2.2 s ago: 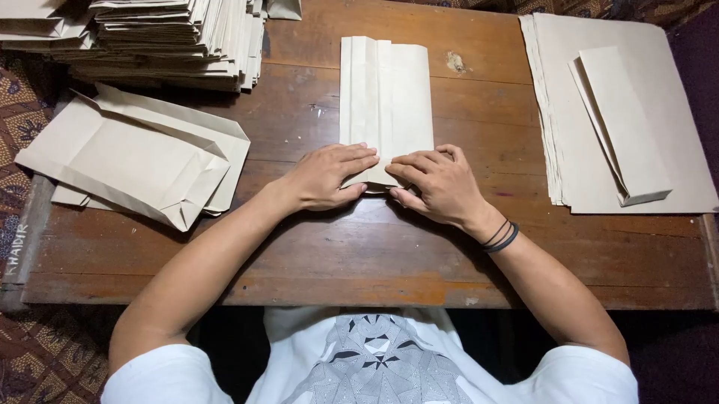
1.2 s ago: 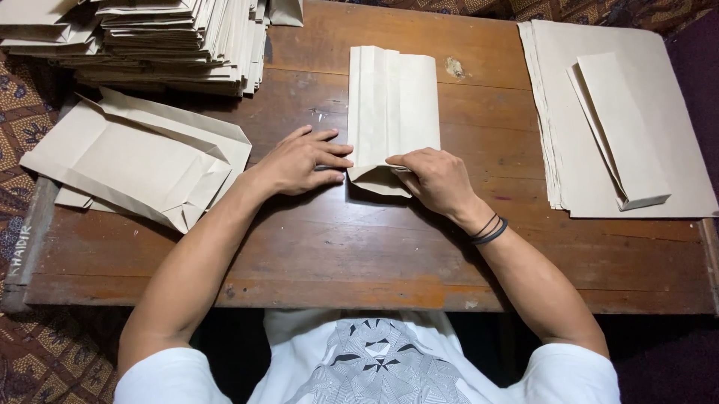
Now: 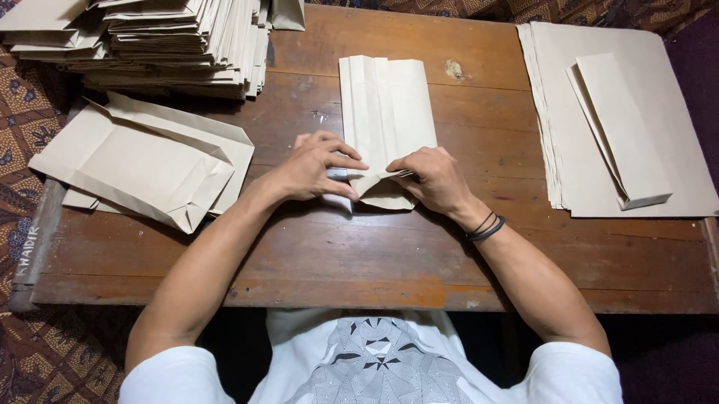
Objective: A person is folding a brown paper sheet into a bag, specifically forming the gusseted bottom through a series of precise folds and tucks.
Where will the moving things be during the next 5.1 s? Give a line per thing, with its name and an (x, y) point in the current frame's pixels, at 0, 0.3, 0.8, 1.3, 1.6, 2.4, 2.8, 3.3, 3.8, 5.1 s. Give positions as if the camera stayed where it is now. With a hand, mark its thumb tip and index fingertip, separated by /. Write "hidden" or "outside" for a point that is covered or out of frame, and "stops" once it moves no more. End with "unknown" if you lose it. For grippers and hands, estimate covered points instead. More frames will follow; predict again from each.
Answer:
left hand: (358, 198)/(364, 167) (379, 206)/(380, 171) (370, 189)/(370, 188) (355, 184)/(357, 191) (335, 179)/(350, 158) (340, 189)/(349, 172) (341, 192)/(350, 171) (349, 196)/(355, 173) (357, 210)/(366, 180) (360, 194)/(362, 172)

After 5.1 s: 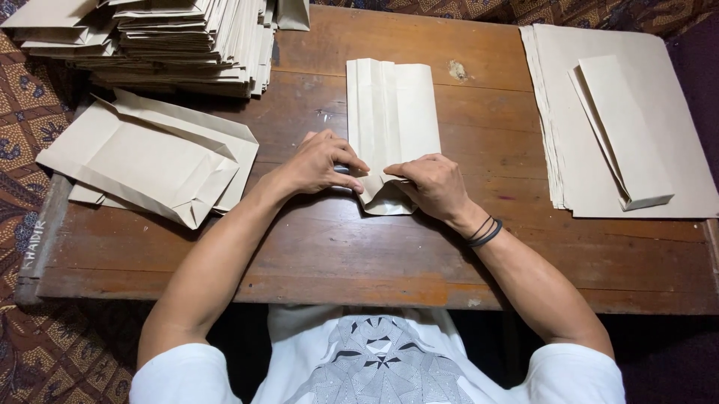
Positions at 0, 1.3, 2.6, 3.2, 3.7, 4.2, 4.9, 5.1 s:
left hand: (361, 193)/(364, 171) (370, 178)/(366, 169) (365, 187)/(357, 171) (375, 179)/(374, 170) (373, 173)/(368, 170) (348, 180)/(352, 171) (358, 182)/(354, 172) (362, 184)/(354, 172)
right hand: (399, 183)/(390, 173) (399, 175)/(390, 162) (393, 173)/(390, 167) (397, 176)/(392, 166) (383, 190)/(384, 147) (386, 184)/(385, 149) stops

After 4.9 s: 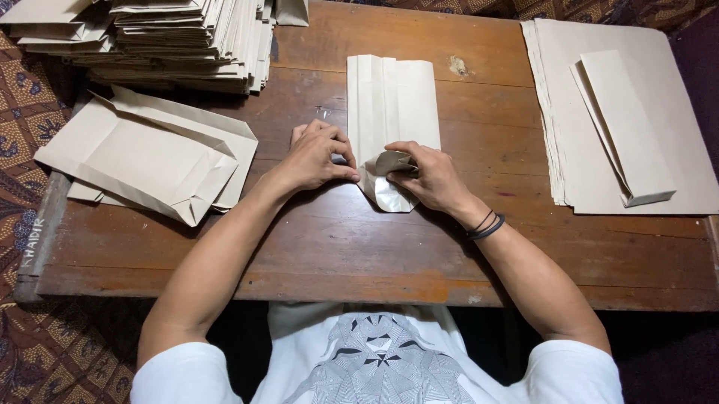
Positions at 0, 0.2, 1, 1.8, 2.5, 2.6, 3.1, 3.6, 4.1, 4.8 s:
left hand: (358, 178)/(354, 169) (362, 180)/(353, 168) (369, 175)/(364, 164) (373, 178)/(370, 168) (355, 176)/(353, 169) (356, 176)/(354, 168) (367, 175)/(362, 165) (372, 165)/(368, 160) (368, 164)/(368, 159) (355, 177)/(356, 169)
right hand: (389, 178)/(387, 147) (389, 179)/(387, 148) (390, 175)/(385, 147) (387, 179)/(385, 148) (387, 178)/(383, 149) (388, 178)/(383, 149) (393, 169)/(387, 156) (393, 160)/(392, 145) (393, 159)/(392, 140) (381, 182)/(389, 161)

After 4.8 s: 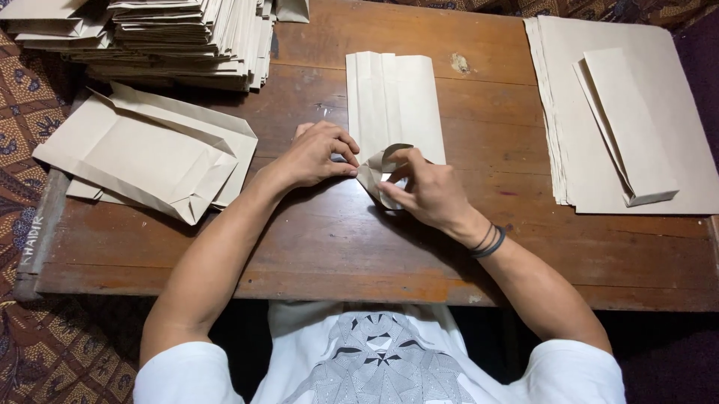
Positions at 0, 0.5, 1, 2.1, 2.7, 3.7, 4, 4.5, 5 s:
left hand: (356, 175)/(356, 168) (357, 176)/(355, 168) (371, 172)/(355, 166) (369, 172)/(355, 166) (379, 164)/(362, 160) (381, 167)/(360, 160) (375, 169)/(362, 160) (374, 170)/(364, 159) (361, 170)/(354, 140)
right hand: (382, 181)/(391, 159) (388, 175)/(397, 162) (386, 176)/(396, 166) (406, 195)/(385, 179) (411, 201)/(390, 184) (409, 197)/(390, 173) stops

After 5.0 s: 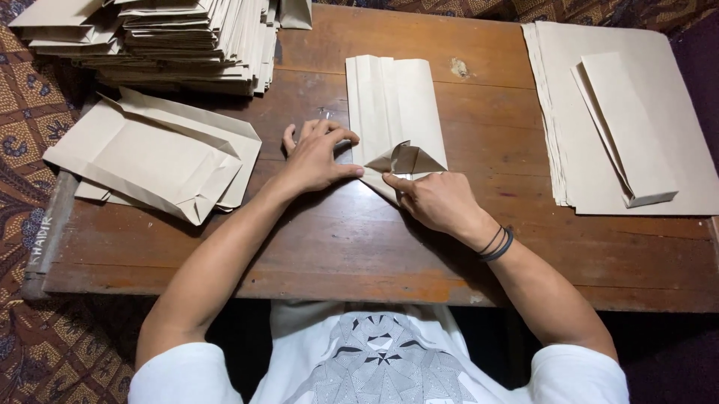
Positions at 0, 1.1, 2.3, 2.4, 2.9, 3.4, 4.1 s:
left hand: (363, 173)/(356, 143) (403, 210)/(383, 126) (366, 173)/(362, 145) (365, 173)/(363, 145) (378, 160)/(365, 121) (386, 143)/(372, 109) (370, 160)/(362, 129)
right hand: (407, 197)/(389, 178) (410, 193)/(386, 177) (407, 191)/(407, 187) (404, 194)/(388, 184) (413, 191)/(391, 174) stops

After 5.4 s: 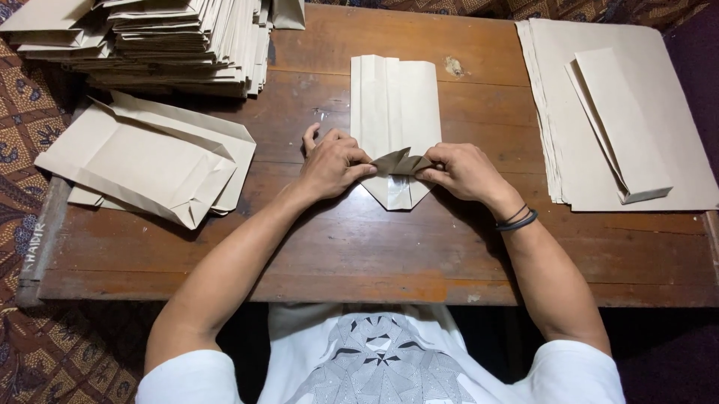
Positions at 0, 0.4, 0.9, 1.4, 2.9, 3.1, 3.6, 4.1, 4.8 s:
left hand: (374, 169)/(372, 166) (375, 171)/(372, 165) (377, 170)/(376, 168) (379, 169)/(378, 166) (381, 160)/(383, 155) (382, 157)/(385, 152) (390, 156)/(392, 150) (390, 151)/(391, 149) (368, 184)/(351, 132)
right hand: (422, 174)/(426, 169) (402, 176)/(410, 168) (396, 179)/(395, 163) (394, 176)/(393, 155) stops

